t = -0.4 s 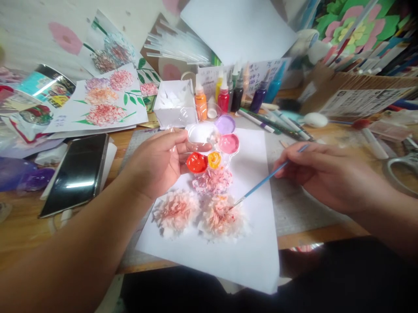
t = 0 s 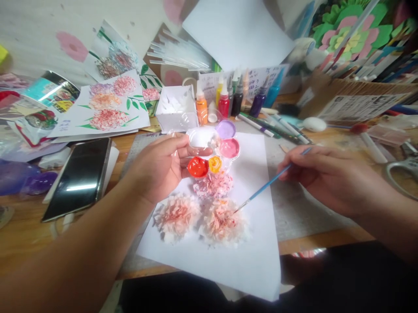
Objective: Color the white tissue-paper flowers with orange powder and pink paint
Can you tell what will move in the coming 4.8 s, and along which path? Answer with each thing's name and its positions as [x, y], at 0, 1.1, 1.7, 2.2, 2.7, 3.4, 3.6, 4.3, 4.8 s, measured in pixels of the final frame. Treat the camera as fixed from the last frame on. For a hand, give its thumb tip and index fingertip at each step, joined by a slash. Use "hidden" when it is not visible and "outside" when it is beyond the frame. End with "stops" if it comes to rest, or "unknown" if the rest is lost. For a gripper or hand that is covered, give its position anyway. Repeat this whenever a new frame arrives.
thin blue paintbrush: [272, 181] [275, 189] [276, 197] [274, 205] [289, 202] [282, 192] [291, 179] [276, 155] [295, 184]
left hand: [191, 140]/[188, 143] [193, 140]/[189, 143] [194, 141]/[189, 144] [194, 142]/[189, 144] [193, 139]/[189, 143] [190, 140]/[188, 142] [192, 141]/[190, 142] [198, 145]/[193, 150] [197, 142]/[193, 145]
right hand: [288, 154]/[288, 161] [296, 160]/[293, 169] [294, 170]/[290, 174] [294, 178]/[289, 182] [304, 176]/[301, 182] [293, 162]/[294, 171] [304, 146]/[306, 157] [311, 145]/[307, 147] [313, 149]/[313, 159]

